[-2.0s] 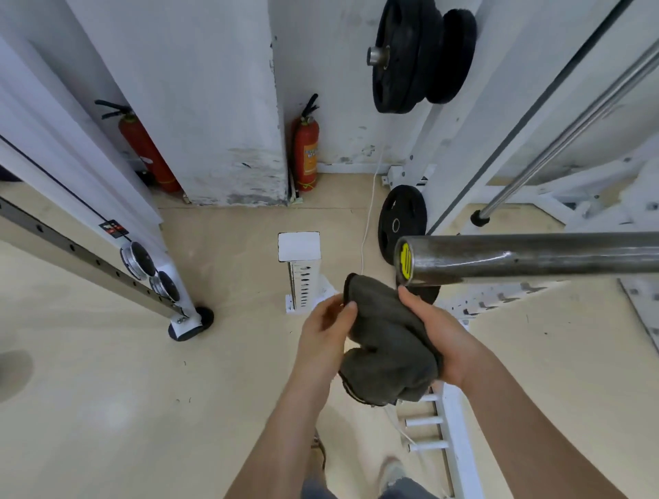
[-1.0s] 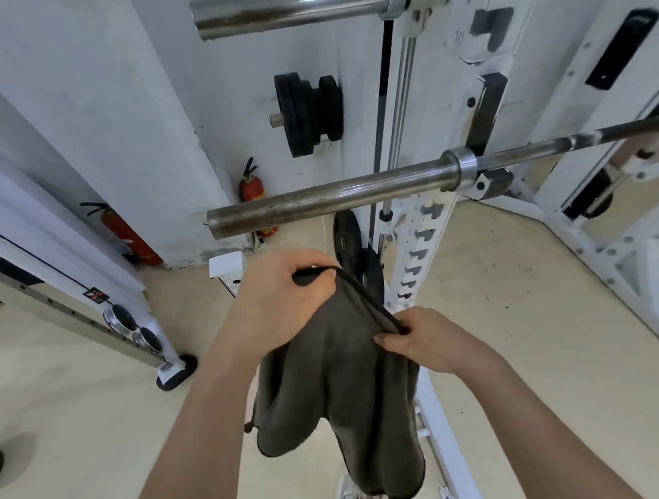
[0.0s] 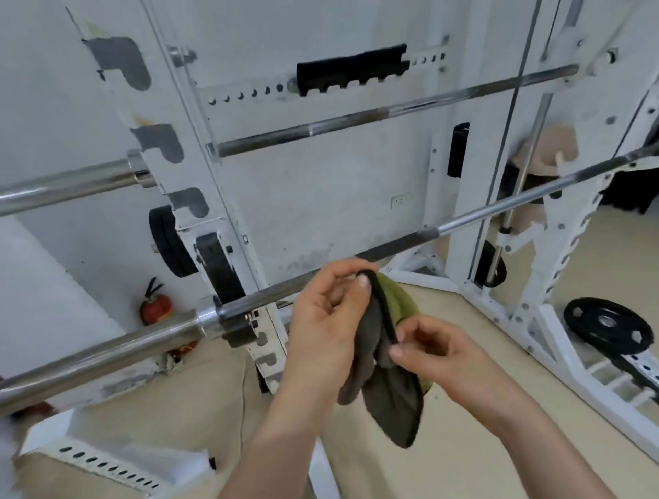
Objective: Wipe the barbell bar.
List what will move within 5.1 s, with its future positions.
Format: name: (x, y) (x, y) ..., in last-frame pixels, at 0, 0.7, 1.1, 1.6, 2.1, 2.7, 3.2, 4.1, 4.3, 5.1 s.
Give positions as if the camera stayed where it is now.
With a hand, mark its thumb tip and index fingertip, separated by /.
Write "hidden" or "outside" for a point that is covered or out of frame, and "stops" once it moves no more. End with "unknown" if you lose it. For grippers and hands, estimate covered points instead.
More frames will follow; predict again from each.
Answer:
gray and green towel: (383, 360) (511, 261) (492, 226) (462, 175) (482, 251) (527, 199) (495, 239) (548, 190) (532, 174) (567, 194)
left hand: (369, 277)/(381, 271) (495, 226)/(507, 224) (474, 183)/(479, 182) (424, 151)/(431, 151) (410, 219)/(411, 238) (451, 237)/(448, 214) (491, 224)/(466, 195) (541, 210)/(512, 189) (537, 214)/(512, 197) (557, 196)/(543, 191)
right hand: (384, 353)/(397, 357) (515, 239)/(510, 200) (498, 194)/(487, 200) (467, 155)/(457, 130) (436, 237)/(442, 229) (480, 223)/(486, 219) (491, 229)/(468, 203) (559, 148)/(563, 153) (539, 130)/(531, 117) (575, 200)/(576, 200)

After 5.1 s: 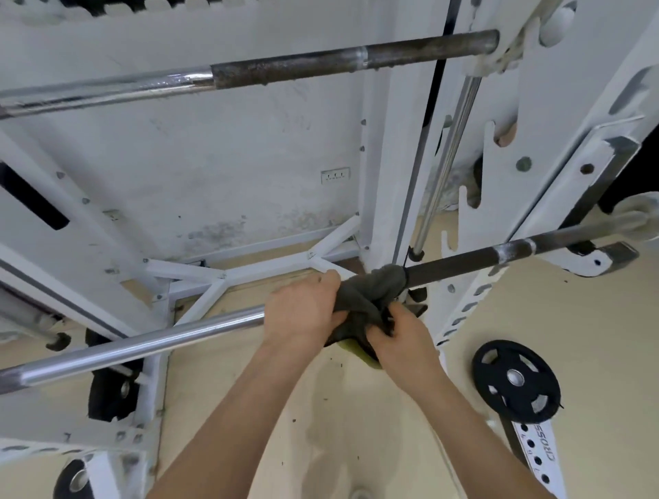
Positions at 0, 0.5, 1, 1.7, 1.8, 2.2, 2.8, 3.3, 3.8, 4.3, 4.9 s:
gray and green towel: (362, 307) (336, 364) (255, 350) (114, 394) (121, 387) (163, 390) (309, 327) (328, 318) (360, 323) (332, 331) (436, 292)
left hand: (347, 304)/(327, 290) (366, 289)/(360, 277) (226, 325)/(212, 327) (91, 363)/(68, 371) (97, 380)/(85, 375) (124, 361)/(110, 360) (288, 306)/(291, 301) (309, 330)/(298, 307) (238, 316)/(232, 323) (248, 285)/(244, 316) (423, 298)/(402, 253)
right hand: (369, 321)/(369, 323) (384, 313)/(379, 280) (238, 329)/(246, 307) (129, 365)/(147, 356) (163, 358)/(185, 347) (182, 352)/(187, 345) (323, 308)/(318, 299) (368, 315)/(353, 277) (255, 350)/(260, 308) (346, 305)/(357, 288) (460, 290)/(459, 260)

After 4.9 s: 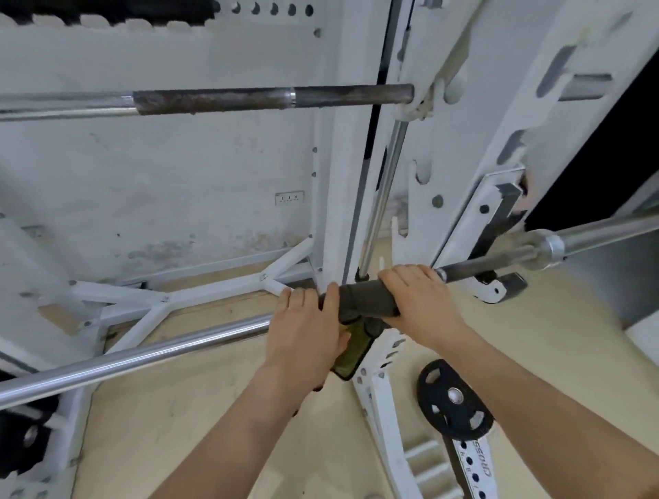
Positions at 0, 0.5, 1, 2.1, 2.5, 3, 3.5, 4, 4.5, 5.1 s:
gray and green towel: (360, 319) (479, 306) (537, 250) (472, 304) (459, 310) (434, 315) (362, 319) (290, 341) (72, 412) outside
left hand: (346, 326)/(329, 281) (473, 266)/(454, 257) (551, 230)/(548, 245) (455, 312)/(493, 309) (466, 293)/(461, 270) (410, 287)/(396, 276) (412, 288)/(404, 285) (266, 339)/(255, 334) (64, 381)/(37, 388) outside
right hand: (384, 316)/(383, 288) (534, 262)/(524, 241) (560, 246)/(547, 237) (454, 263)/(449, 257) (472, 280)/(455, 251) (455, 269)/(437, 241) (429, 263)/(409, 240) (332, 318)/(335, 306) (126, 383)/(128, 357) (41, 417)/(50, 401)

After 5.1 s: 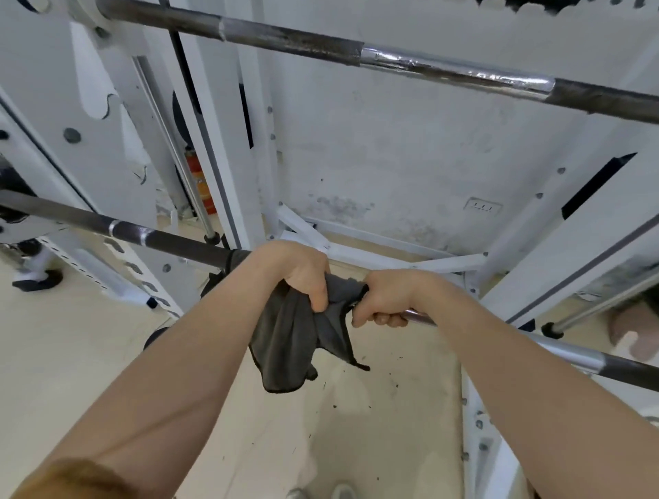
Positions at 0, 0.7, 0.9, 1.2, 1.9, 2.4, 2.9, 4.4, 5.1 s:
gray and green towel: (293, 327) (184, 277) (194, 286) (179, 271) (74, 254) (159, 252) (144, 288) (636, 398) outside
left hand: (322, 315)/(320, 304) (191, 261)/(177, 250) (194, 263)/(188, 251) (174, 250)/(167, 238) (74, 238)/(76, 230) (175, 249)/(178, 240) (82, 239)/(109, 218) (569, 390)/(593, 348) (549, 370)/(549, 352)
right hand: (356, 324)/(370, 317) (357, 327)/(369, 320) (248, 283)/(261, 264) (230, 260)/(233, 258) (197, 257)/(206, 262) (193, 280)/(200, 267) (86, 241)/(122, 219) (648, 395)/(656, 371) (533, 367)/(540, 339)

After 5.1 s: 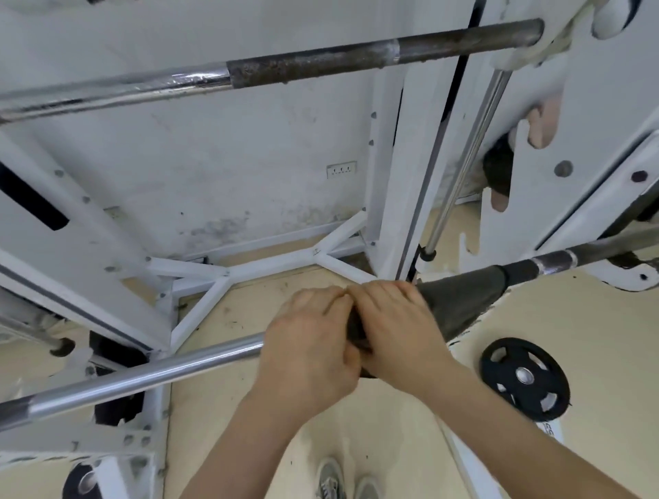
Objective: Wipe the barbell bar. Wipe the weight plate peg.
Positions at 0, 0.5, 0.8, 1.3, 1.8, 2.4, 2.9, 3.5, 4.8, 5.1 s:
gray and green towel: (443, 309) (463, 307) (512, 295) outside outside outside outside outside outside outside
left hand: (347, 345)/(355, 320) (430, 312)/(423, 265) (503, 292)/(487, 260) (599, 242)/(596, 234) outside outside outside outside outside outside
right hand: (353, 338)/(355, 305) (523, 306)/(513, 262) (531, 300)/(540, 285) outside outside outside outside outside outside outside

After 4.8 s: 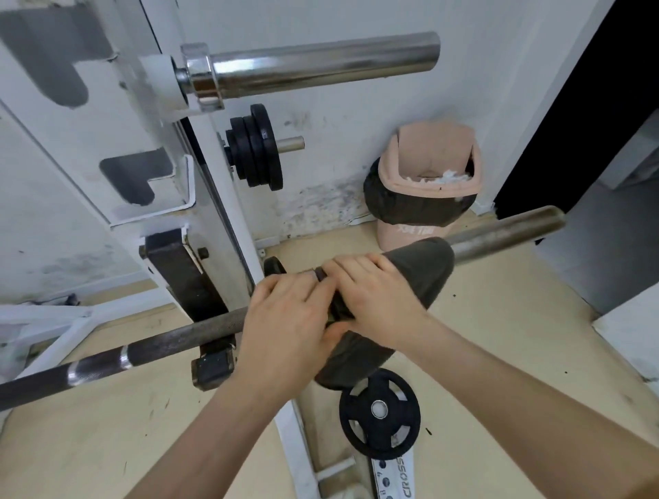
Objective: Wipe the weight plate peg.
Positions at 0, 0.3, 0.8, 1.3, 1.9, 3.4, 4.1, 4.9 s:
gray and green towel: (383, 314) (425, 282) (486, 264) (514, 237) (372, 316) (360, 308) (329, 304) (356, 313)
left hand: (345, 327)/(330, 287) (389, 286)/(378, 244) (435, 255)/(410, 250) (435, 265)/(416, 240) (363, 253)/(361, 238) (317, 310)/(304, 266) (314, 305)/(302, 282) (312, 305)/(299, 261)
right hand: (335, 320)/(329, 273) (432, 282)/(428, 248) (491, 256)/(493, 217) (538, 235)/(530, 221) (414, 283)/(387, 275) (342, 231)/(346, 235) (293, 286)/(291, 286) (358, 239)/(357, 245)

